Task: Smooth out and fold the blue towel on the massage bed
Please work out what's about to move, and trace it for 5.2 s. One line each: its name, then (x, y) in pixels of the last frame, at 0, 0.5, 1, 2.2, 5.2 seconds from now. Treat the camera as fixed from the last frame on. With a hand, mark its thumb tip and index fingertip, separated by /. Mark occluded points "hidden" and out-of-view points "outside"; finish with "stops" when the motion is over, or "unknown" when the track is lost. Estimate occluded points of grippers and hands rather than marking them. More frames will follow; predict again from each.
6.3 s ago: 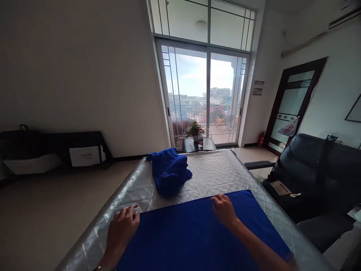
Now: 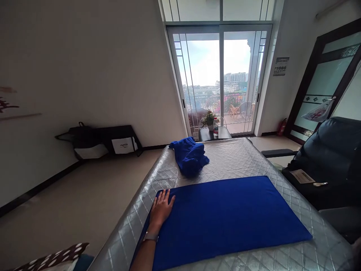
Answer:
left hand: (174, 197)/(169, 190) (171, 197)/(166, 189) (170, 198)/(168, 189) (179, 192)/(176, 187) (170, 198)/(165, 190)

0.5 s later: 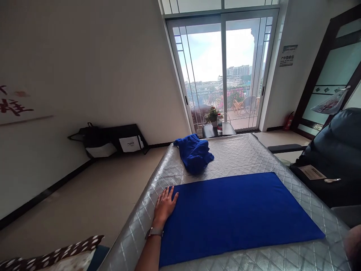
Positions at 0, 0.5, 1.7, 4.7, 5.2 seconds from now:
flat blue towel: (231, 211) (230, 211) (226, 210) (225, 210) (223, 208)
left hand: (177, 194)/(172, 187) (176, 195)/(174, 186) (185, 190)/(182, 184) (176, 195)/(171, 187) unknown

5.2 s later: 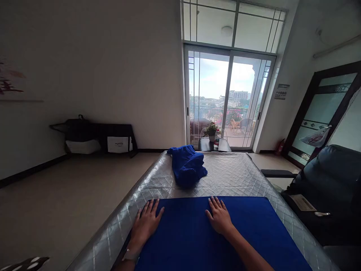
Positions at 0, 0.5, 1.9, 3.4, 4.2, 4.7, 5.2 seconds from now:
right hand: (204, 210)/(206, 198) (262, 206)/(263, 197) (271, 208)/(266, 200) (251, 204)/(252, 196) (249, 208)/(247, 198) (262, 206)/(261, 197) (215, 213)/(212, 200)

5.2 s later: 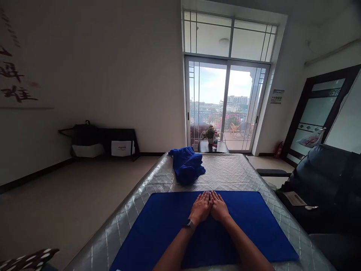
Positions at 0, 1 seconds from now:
left hand: (213, 201)/(212, 193) (157, 202)/(159, 196)
right hand: (210, 204)/(207, 193) (258, 200)/(256, 194)

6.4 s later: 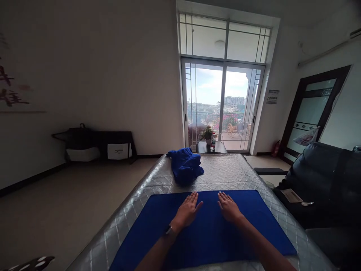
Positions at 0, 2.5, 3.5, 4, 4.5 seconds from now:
left hand: (201, 204)/(198, 195) (169, 197)/(161, 193) (162, 201)/(161, 194) (159, 204)/(164, 197) unknown
right hand: (219, 203)/(218, 194) (252, 198)/(251, 191) (250, 196)/(248, 190) (204, 203)/(206, 193) (253, 197)/(253, 191)

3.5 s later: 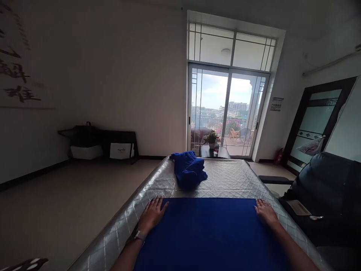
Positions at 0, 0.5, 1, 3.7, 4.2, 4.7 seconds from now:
right hand: (256, 206)/(254, 199) (208, 210)/(210, 200) (258, 207)/(259, 200) (212, 210)/(208, 200) (244, 206)/(244, 199) (259, 207)/(259, 200)

